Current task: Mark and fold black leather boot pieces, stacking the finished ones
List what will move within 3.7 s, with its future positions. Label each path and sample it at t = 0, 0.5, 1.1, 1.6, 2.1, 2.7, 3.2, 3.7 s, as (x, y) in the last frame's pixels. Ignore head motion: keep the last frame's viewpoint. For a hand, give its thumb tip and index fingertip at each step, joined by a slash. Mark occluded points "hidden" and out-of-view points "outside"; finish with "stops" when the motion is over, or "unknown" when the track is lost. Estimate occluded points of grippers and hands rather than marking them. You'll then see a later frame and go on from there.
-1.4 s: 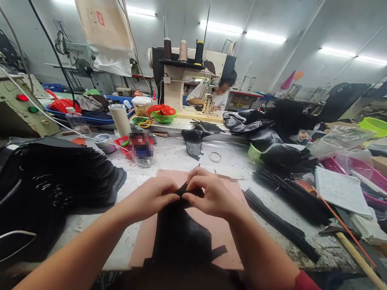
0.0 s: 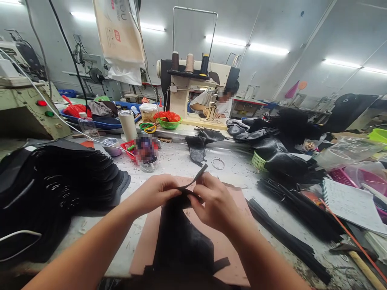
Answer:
left hand: (181, 191)/(181, 196) (180, 194)/(181, 198) (182, 199)/(187, 201) (185, 192)/(183, 198) (184, 194)/(186, 198) (185, 196)/(182, 200) (184, 196)/(187, 200) (183, 194)/(191, 197)
right hand: (193, 194)/(192, 197) (187, 201)/(188, 207) (189, 197)/(195, 204) (191, 193)/(192, 197) (191, 195)/(194, 201) (189, 197)/(192, 201) (190, 193)/(193, 198) (188, 190)/(192, 191)

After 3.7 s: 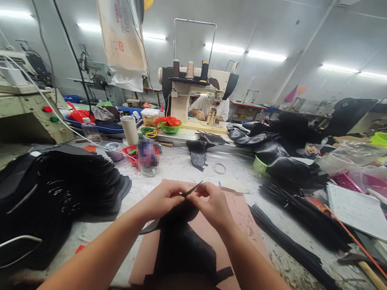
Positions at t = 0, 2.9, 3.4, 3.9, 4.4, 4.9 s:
black leather boot piece with edge strips: (183, 243) (203, 146) stops
black leather boot piece: hidden hidden (174, 196) (178, 201) (177, 219) (177, 219)
white reinforcement patch: hidden hidden hidden (229, 185) (241, 189) (279, 156)
thin marking pen refill: hidden hidden (218, 195) (226, 206) stops
right hand: (189, 195)/(194, 196) (218, 201)/(208, 195) (233, 203)/(226, 201) (242, 188)/(237, 189) (253, 193)/(246, 190) (290, 165)/(286, 165)

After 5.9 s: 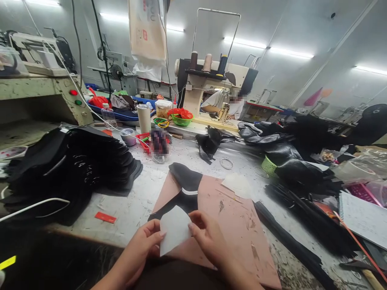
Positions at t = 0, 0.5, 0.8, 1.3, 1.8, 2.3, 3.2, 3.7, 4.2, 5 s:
white reinforcement patch: (175, 229) (167, 237) (164, 234) (159, 231) (166, 240) (165, 229) (165, 228) (167, 227) (165, 226) (140, 221)
left hand: (171, 230)/(166, 233) (159, 239)/(154, 234) (154, 236)/(150, 227) (151, 223)/(149, 227) (155, 238)/(148, 239) (154, 231)/(147, 235) (155, 230)/(147, 234) (155, 231)/(158, 231) (152, 259)/(166, 237) (229, 203)/(226, 191)
right hand: (189, 227)/(187, 224) (175, 228)/(175, 229) (172, 224)/(171, 223) (162, 243)/(157, 243) (172, 228)/(176, 232) (172, 219)/(176, 224) (172, 217)/(176, 223) (171, 216)/(177, 216) (171, 232)/(174, 214) (236, 178)/(231, 171)

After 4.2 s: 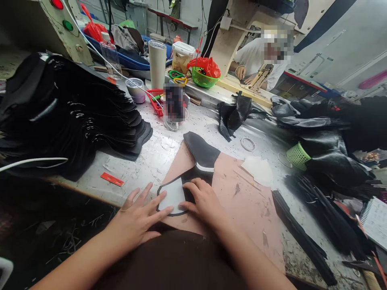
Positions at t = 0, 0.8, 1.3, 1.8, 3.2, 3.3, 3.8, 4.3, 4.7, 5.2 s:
white reinforcement patch: (172, 197) (145, 188) (128, 182) stops
white reinforcement patch: hidden (242, 160) (244, 161) (264, 159) (209, 179) (210, 178) (206, 176) (204, 171) stops
left hand: (158, 225)/(173, 209) (248, 187)/(245, 174) (259, 190)/(250, 173) (257, 190)/(252, 175) (216, 173)/(208, 174) (213, 172)/(206, 174) (198, 168)/(198, 170) (195, 166)/(193, 165) stops
right hand: (179, 204)/(183, 187) (257, 160)/(251, 152) (264, 156)/(259, 155) (291, 147)/(291, 152) (230, 181)/(231, 185) (229, 180)/(233, 185) (222, 173)/(218, 171) (219, 168)/(213, 166) stops

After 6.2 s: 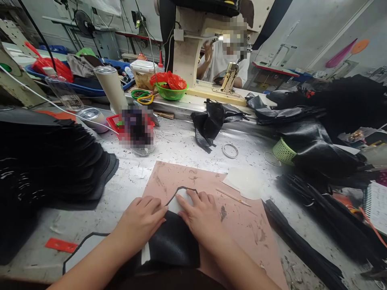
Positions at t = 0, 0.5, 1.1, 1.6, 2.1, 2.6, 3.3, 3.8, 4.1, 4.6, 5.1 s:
black leather boot piece: (169, 242) (167, 243) (181, 191) (187, 188) stops
white reinforcement patch: (178, 201) (186, 148) stops
narrow black strip: hidden hidden hidden hidden hidden hidden hidden (290, 213) (322, 225) (339, 227) hidden
thin marking pen refill: (233, 197) (233, 197) (229, 182) (227, 206) hidden hidden hidden hidden hidden hidden hidden
left hand: (159, 215)/(165, 212) (156, 231)/(156, 228) (187, 164)/(183, 163) (225, 225)/(230, 221) (292, 260)/(288, 238) (301, 264)/(286, 243) (296, 255)/(283, 242) (292, 241)/(287, 231) (298, 246)/(298, 224) (298, 248)/(296, 222) (301, 248)/(301, 223)
right hand: (180, 211)/(176, 196) (194, 243)/(186, 229) (238, 191)/(231, 190) (289, 196)/(280, 189) (304, 227)/(297, 227) (295, 233)/(289, 232) (294, 230)/(289, 231) (306, 222)/(303, 224) (372, 244)/(356, 240) (334, 238)/(347, 220) unknown

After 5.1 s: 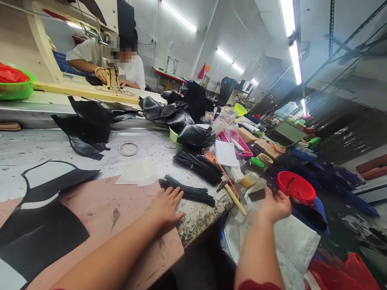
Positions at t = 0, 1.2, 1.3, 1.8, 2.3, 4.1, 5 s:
black leather boot piece: (41, 228) (41, 228) (41, 228) (41, 228) (23, 247) outside outside
left hand: (184, 212)/(185, 193) outside outside outside outside/(53, 274) unknown

